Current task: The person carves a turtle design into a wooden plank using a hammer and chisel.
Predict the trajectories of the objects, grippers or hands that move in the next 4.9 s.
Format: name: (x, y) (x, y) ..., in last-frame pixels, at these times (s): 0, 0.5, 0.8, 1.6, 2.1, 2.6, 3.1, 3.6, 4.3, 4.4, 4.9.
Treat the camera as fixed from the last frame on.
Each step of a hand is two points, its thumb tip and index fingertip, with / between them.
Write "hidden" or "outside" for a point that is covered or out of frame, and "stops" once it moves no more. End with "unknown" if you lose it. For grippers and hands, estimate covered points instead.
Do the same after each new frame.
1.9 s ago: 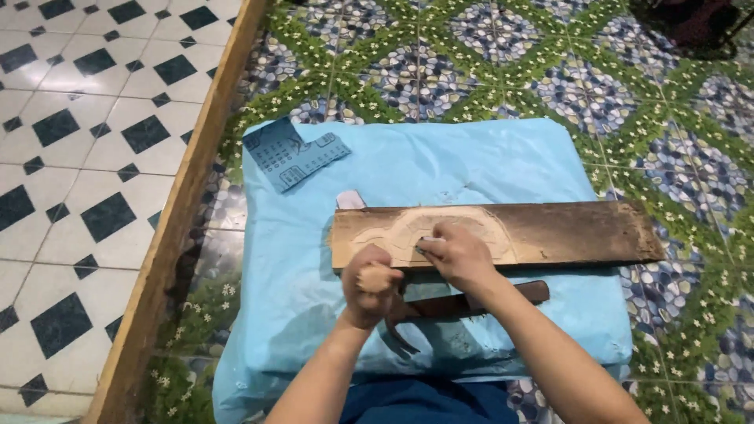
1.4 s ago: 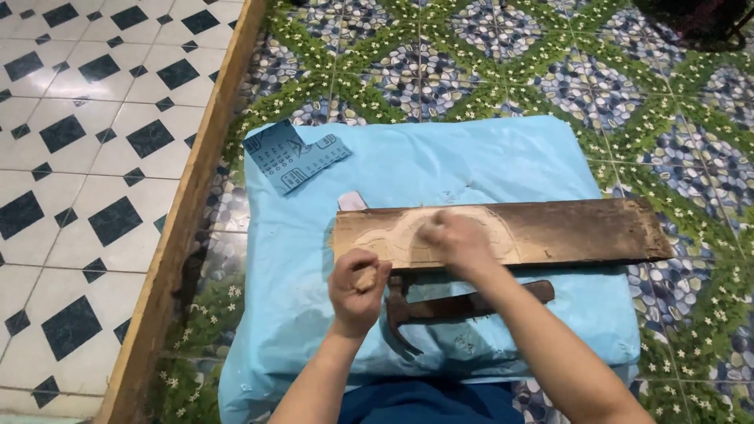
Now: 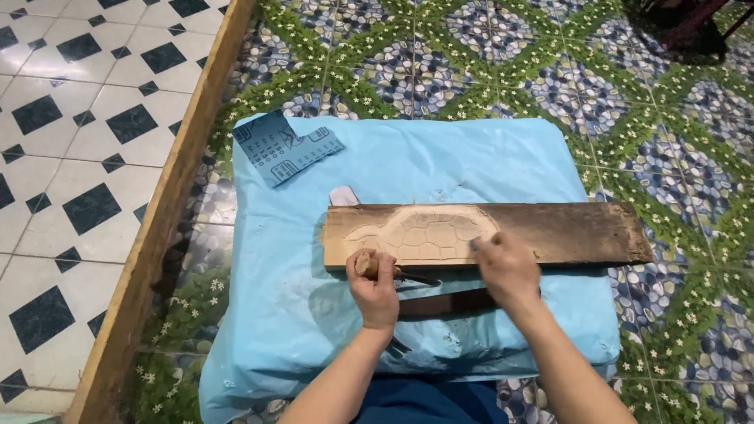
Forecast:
wooden-handled chisel: (384, 271) (381, 270) (394, 274) (396, 277) (400, 273) (400, 273) (398, 275) (398, 276) (392, 274) (395, 281) (381, 278)
small folded sandpaper piece: (476, 245) (467, 235) (405, 241) (484, 225) (458, 221) (460, 220) (450, 217) (443, 222) (423, 215) (416, 233) (416, 217)
left hand: (384, 252)/(372, 251) (397, 263)/(388, 262) (413, 272)/(401, 265) (414, 265)/(405, 265) (419, 265)/(410, 265) (419, 266)/(409, 265) (414, 272)/(406, 265) (414, 272)/(406, 266) (412, 276)/(404, 269) (412, 276)/(406, 268) (399, 273)/(391, 269)
right hand: (465, 260)/(466, 251) (476, 239)/(475, 229) (417, 242)/(413, 233) (475, 230)/(475, 225) (454, 224)/(458, 224) (455, 223)/(459, 222) (443, 221)/(444, 215) (443, 228)/(436, 220) (423, 235)/(416, 229) (415, 237)/(412, 230) (413, 237)/(411, 234)

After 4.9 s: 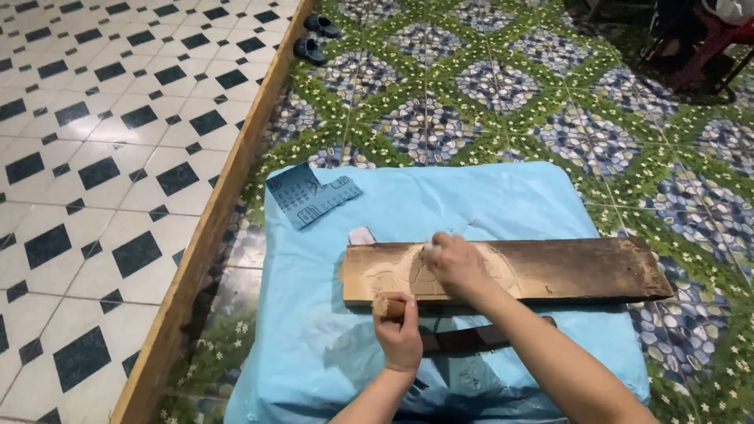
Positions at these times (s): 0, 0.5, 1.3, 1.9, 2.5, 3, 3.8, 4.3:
small folded sandpaper piece: (428, 249) (423, 251) (416, 260) (405, 261) (417, 273) (438, 253) (422, 268) (421, 280)
right hand: (426, 269)/(425, 265) (423, 261)/(422, 259) (416, 266)/(418, 265) (409, 273)/(410, 273) (421, 286)/(419, 282) (440, 262)/(440, 260) (422, 280)/(427, 281) (424, 284)/(420, 279)

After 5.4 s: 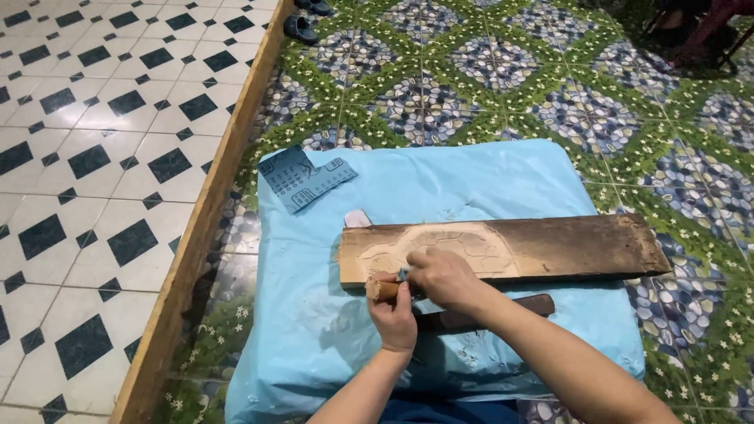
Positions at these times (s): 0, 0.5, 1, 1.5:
small folded sandpaper piece: (404, 273) (426, 256) (417, 273) (457, 272)
right hand: (414, 277)/(414, 276) (422, 269)/(424, 262) (431, 275)/(424, 280) (474, 279)/(456, 273)

